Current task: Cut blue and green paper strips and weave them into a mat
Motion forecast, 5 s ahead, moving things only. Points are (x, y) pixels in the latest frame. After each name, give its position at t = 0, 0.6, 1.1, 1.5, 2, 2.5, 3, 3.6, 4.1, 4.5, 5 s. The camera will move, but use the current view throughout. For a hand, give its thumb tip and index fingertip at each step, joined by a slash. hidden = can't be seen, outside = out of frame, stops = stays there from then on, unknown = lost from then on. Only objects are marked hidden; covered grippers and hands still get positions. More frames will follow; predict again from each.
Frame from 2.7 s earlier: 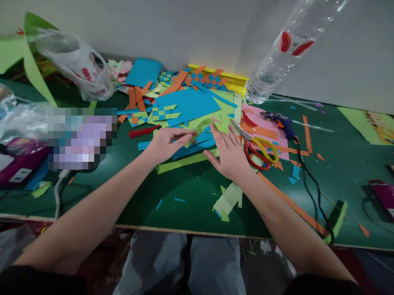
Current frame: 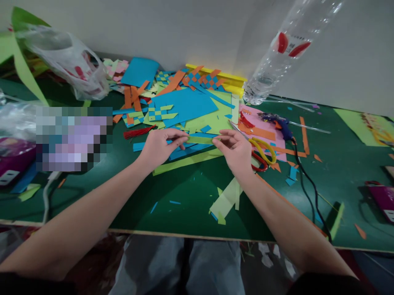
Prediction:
light green paper strip: (186, 160) (186, 160) (186, 160) (186, 160) (186, 160) (198, 158) (198, 152) (199, 149) (199, 145) (201, 145) (193, 157)
left hand: (187, 138)/(188, 138) (184, 137)/(184, 137) (184, 136)/(183, 137) (186, 141)/(186, 132) (194, 164)/(193, 156) (193, 161)/(193, 158) (192, 156)/(193, 150) (192, 152)/(187, 152) (191, 149)/(187, 150) (195, 156)/(194, 151) (194, 148)/(191, 144)
right hand: (214, 140)/(219, 133) (215, 139)/(220, 134) (218, 139)/(220, 137) (218, 140)/(221, 133) (217, 142)/(213, 140) (212, 145)/(207, 148) (205, 151)/(207, 145) (211, 144)/(209, 142) (211, 145)/(209, 144) (214, 143)/(214, 139) (207, 156)/(201, 138)

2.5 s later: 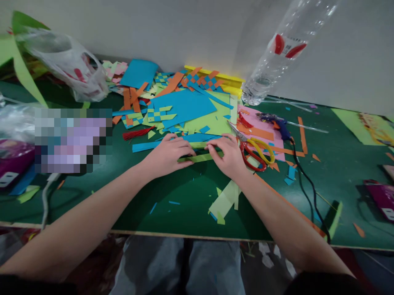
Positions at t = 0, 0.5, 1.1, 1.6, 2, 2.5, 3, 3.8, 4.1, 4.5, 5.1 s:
light green paper strip: (197, 158) (196, 153) (197, 150) (197, 146) (199, 146) (190, 156) (194, 156) (197, 149) (198, 148) (195, 140) (195, 141)
left hand: (192, 161)/(192, 158) (191, 156)/(192, 151) (191, 152)/(186, 152) (190, 150)/(186, 151) (194, 157)/(193, 152) (193, 148)/(190, 145) (183, 131)/(191, 149) (189, 151)/(195, 126) (193, 152)/(195, 124) (189, 143)/(186, 139) (189, 143)/(187, 140)
right hand: (211, 146)/(206, 149) (204, 151)/(205, 145) (210, 144)/(208, 142) (210, 145)/(208, 144) (213, 143)/(213, 139) (206, 157)/(199, 139) (207, 160)/(197, 138) (200, 155)/(203, 133) (208, 147)/(205, 139) (213, 144)/(215, 134) (213, 143)/(213, 133)

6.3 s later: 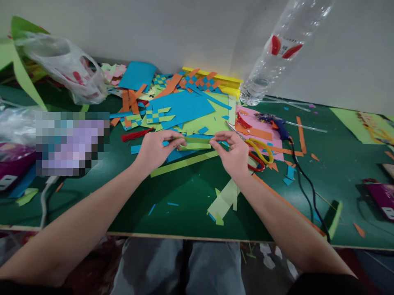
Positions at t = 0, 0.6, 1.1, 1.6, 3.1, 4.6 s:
light green paper strip: (183, 163) (183, 163) (183, 163) (198, 156) (201, 155) (194, 145)
left hand: (184, 140)/(185, 141) (182, 139)/(182, 143) (189, 153)/(188, 148) (192, 161)/(197, 157) (192, 160)/(198, 146) (189, 149)/(187, 142)
right hand: (211, 141)/(215, 136) (212, 143)/(215, 132) (213, 142)/(215, 151) (207, 149)/(213, 160) (211, 150)/(208, 142) (208, 146)/(209, 146)

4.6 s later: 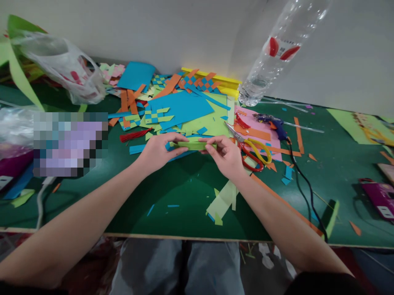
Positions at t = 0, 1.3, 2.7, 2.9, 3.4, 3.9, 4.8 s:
light green paper strip: (193, 145) (194, 141) (185, 144) (184, 148) (179, 184) stops
blue paper strip: (181, 155) (181, 155) hidden hidden (196, 149) stops
left hand: (188, 149)/(186, 142) (182, 141)/(179, 141) (178, 140)/(182, 139) (181, 141)/(184, 138) (191, 157)/(190, 161) (184, 153)/(183, 153) (187, 155)/(185, 152)
right hand: (207, 146)/(208, 146) (209, 143)/(214, 138) (206, 151)/(204, 141) (201, 154)/(200, 144) (207, 148)/(204, 145) (213, 146)/(208, 144) (209, 149)/(205, 146)

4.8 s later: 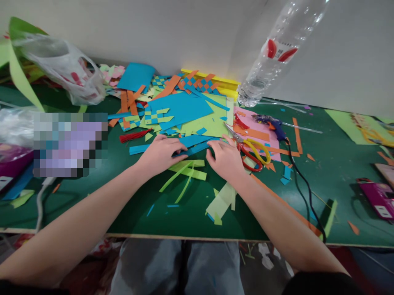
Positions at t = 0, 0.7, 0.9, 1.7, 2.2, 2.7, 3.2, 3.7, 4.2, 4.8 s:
blue paper strip: (196, 149) (194, 150) (194, 153) (193, 144) (192, 146) (193, 147) (194, 146) (194, 146) (194, 142) (195, 134)
left hand: (187, 155)/(185, 152) (189, 153)/(187, 154) (192, 154)/(189, 154) (187, 146)/(187, 145) (187, 146)/(185, 144) (187, 148)/(182, 147) (186, 146)/(183, 145) (185, 145)/(184, 146) (182, 140)/(181, 145) (178, 136)/(177, 129)
right hand: (209, 149)/(205, 146) (196, 158)/(196, 146) (198, 156)/(194, 152) (204, 151)/(207, 143) (206, 149)/(203, 146) (202, 152)/(206, 141) (204, 149)/(206, 145) (205, 150)/(206, 142) (208, 145)/(213, 141) (216, 139)/(220, 135)

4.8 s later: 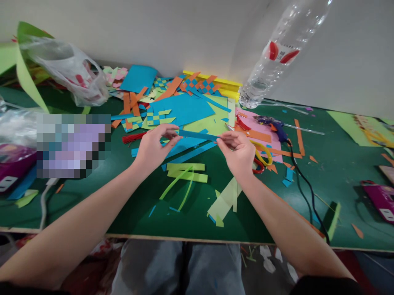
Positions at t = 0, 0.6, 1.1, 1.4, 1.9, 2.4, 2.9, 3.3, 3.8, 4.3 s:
blue paper strip: (198, 135) (208, 157) (204, 162) stops
blue paper strip: (192, 152) (197, 151) (199, 149) (197, 143) (197, 142) (197, 150) (193, 142) stops
left hand: (180, 138)/(179, 130) (188, 160)/(187, 154) (187, 155)/(185, 157) (183, 148)/(182, 154) (188, 150)/(188, 154) (188, 149)/(193, 151) (187, 144)/(181, 129) (186, 144)/(184, 144) (186, 144)/(184, 143) (183, 140)/(182, 143)
right hand: (218, 140)/(222, 136) (224, 143)/(218, 146) (213, 148)/(211, 148) (211, 148)/(207, 142) (210, 148)/(208, 140) (200, 158)/(200, 142) (210, 148)/(203, 146) (211, 147)/(207, 143) (211, 146)/(210, 142) (210, 145)/(210, 143)

